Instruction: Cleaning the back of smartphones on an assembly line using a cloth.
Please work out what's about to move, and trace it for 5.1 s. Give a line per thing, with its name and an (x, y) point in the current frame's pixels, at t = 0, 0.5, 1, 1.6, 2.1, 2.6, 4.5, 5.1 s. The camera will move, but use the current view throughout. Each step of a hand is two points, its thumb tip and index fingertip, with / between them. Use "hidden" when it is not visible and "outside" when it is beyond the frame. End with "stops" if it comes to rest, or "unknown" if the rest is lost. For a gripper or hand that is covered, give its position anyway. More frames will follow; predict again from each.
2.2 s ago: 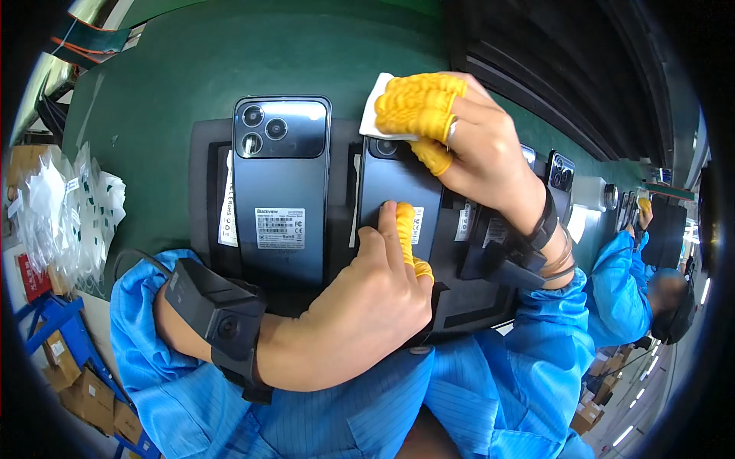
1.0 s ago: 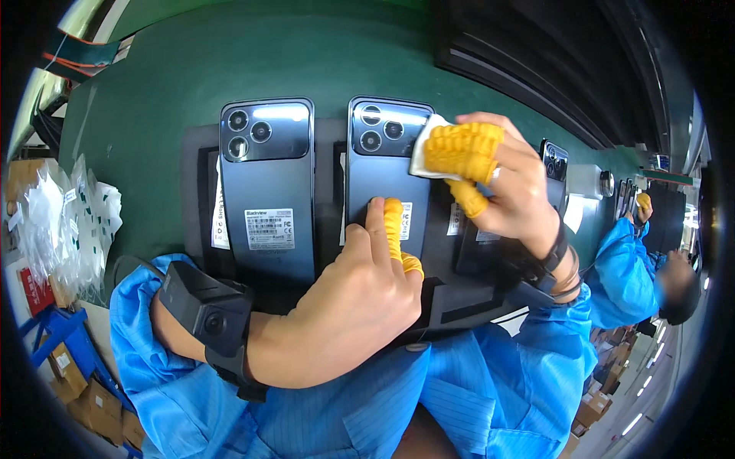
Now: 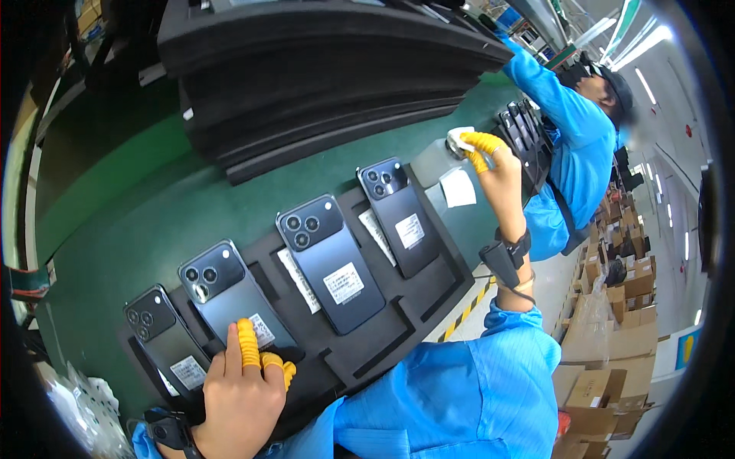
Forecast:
white cleaning cloth: (461, 140) (462, 142) (429, 135) (333, 222) (328, 231) (298, 232) (334, 235) (335, 222)
left hand: (280, 378)/(259, 368) (284, 373)/(261, 367) (313, 354)/(300, 333) (349, 349)/(339, 338) stops
right hand: (468, 154)/(468, 140) (468, 159)/(467, 144) (460, 137)/(440, 112) (359, 229)/(352, 224) (351, 240)/(347, 237) (337, 256)/(331, 253) (357, 233)/(341, 231) (354, 227)/(344, 223)

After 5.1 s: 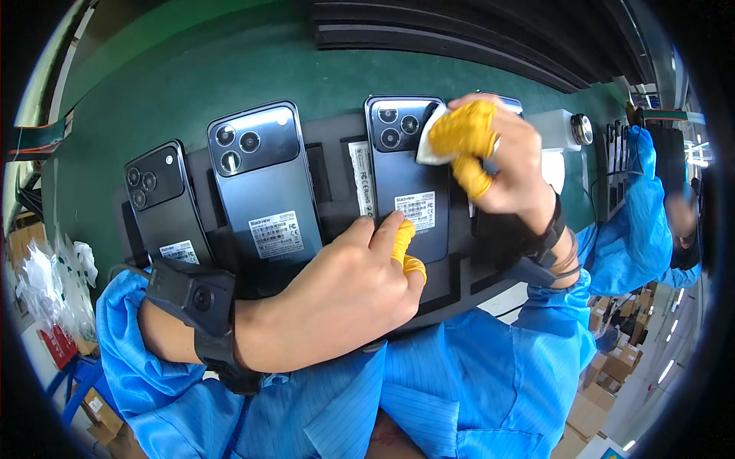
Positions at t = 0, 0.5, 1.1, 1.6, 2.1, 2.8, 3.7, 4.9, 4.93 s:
white cleaning cloth: (434, 137) (383, 130) (375, 104) (447, 158) (528, 175) (446, 122) (441, 101) (476, 148) (481, 151)
left hand: (382, 289)/(379, 273) (377, 290)/(376, 273) (379, 290)/(375, 274) (380, 287)/(372, 271) (376, 294)/(363, 275) (420, 271)/(409, 251) (418, 273)/(403, 260) stops
right hand: (453, 152)/(446, 143) (415, 174)/(416, 162) (412, 141)/(413, 127) (478, 175)/(476, 156) (555, 181)/(542, 159) (466, 159)/(464, 148) (472, 137)/(470, 121) (488, 175)/(489, 168) (492, 177)/(493, 170)

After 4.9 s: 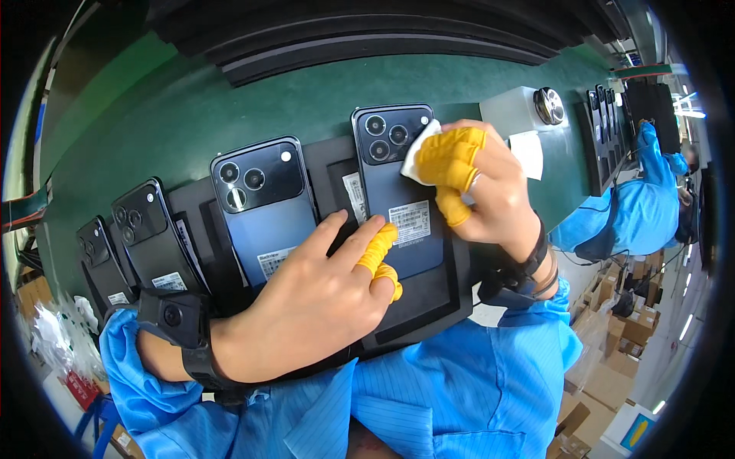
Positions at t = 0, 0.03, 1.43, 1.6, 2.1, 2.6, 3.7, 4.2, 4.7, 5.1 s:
white cleaning cloth: (420, 153) (426, 156) (435, 166) (397, 225) (390, 223) (389, 226) (395, 226) (395, 225) (411, 223) (423, 79)
left hand: (374, 297)/(354, 285) (374, 298)/(353, 285) (368, 301)/(342, 279) (339, 240)/(317, 202) (415, 138)/(402, 89) (432, 137)/(422, 101) unknown
right hand: (440, 181)/(438, 174) (445, 182)/(442, 176) (458, 188)/(452, 170) (425, 247)/(416, 235) (409, 251)/(402, 239) (407, 253)/(402, 240) (416, 253)/(403, 241) (416, 252)/(407, 240) (433, 236)/(423, 223) (444, 87)/(434, 66)

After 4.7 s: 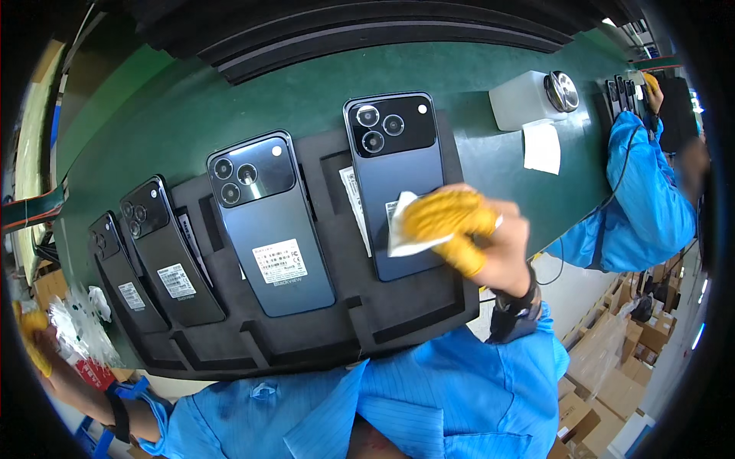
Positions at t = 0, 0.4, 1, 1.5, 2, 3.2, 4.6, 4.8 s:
white cleaning cloth: (408, 226) (416, 70) (378, 114) (439, 83) (409, 117) (440, 59) (418, 70) (416, 70)
left hand: (41, 332)/(31, 318) (369, 328)/(382, 295) (395, 326)/(399, 290) (402, 330)/(404, 289) (398, 330)/(402, 287) (385, 319)/(397, 283) (391, 315)/(399, 282) unknown
right hand: (431, 241)/(420, 227) (440, 78)/(428, 55) (404, 118)/(399, 120) (449, 76)/(441, 65) (425, 109)/(418, 107) (462, 65)/(451, 39) (456, 75)/(444, 42) (450, 78)/(437, 44)

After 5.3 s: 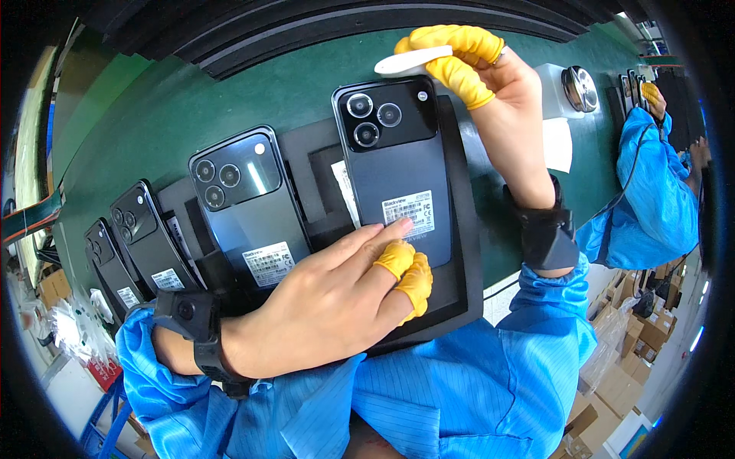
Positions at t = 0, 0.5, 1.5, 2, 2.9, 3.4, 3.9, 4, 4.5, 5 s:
white cleaning cloth: (411, 61) (639, 85) (658, 118) (398, 80) (385, 92) (426, 85) (428, 67) (433, 68) (429, 58) (412, 71)
right hand: (442, 65)/(427, 36) (660, 109)/(671, 80) (675, 149)/(681, 124) (423, 77)/(416, 61) (432, 105)/(412, 97) (445, 86)/(439, 76) (449, 69)/(435, 48) (448, 77)/(433, 52) (453, 70)/(443, 40) (431, 83)/(417, 56)

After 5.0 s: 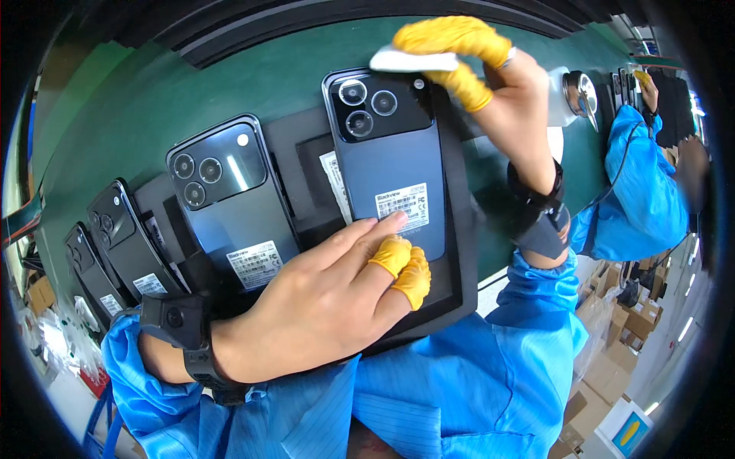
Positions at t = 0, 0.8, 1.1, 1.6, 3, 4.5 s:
white cleaning cloth: (411, 61) (434, 115) (433, 126) (407, 97) (436, 130) (438, 136)
right hand: (430, 75)/(418, 46) (466, 152)/(464, 129) (459, 152)/(453, 142) (431, 141)/(432, 128) (460, 149)/(450, 129) (465, 156)/(456, 137)

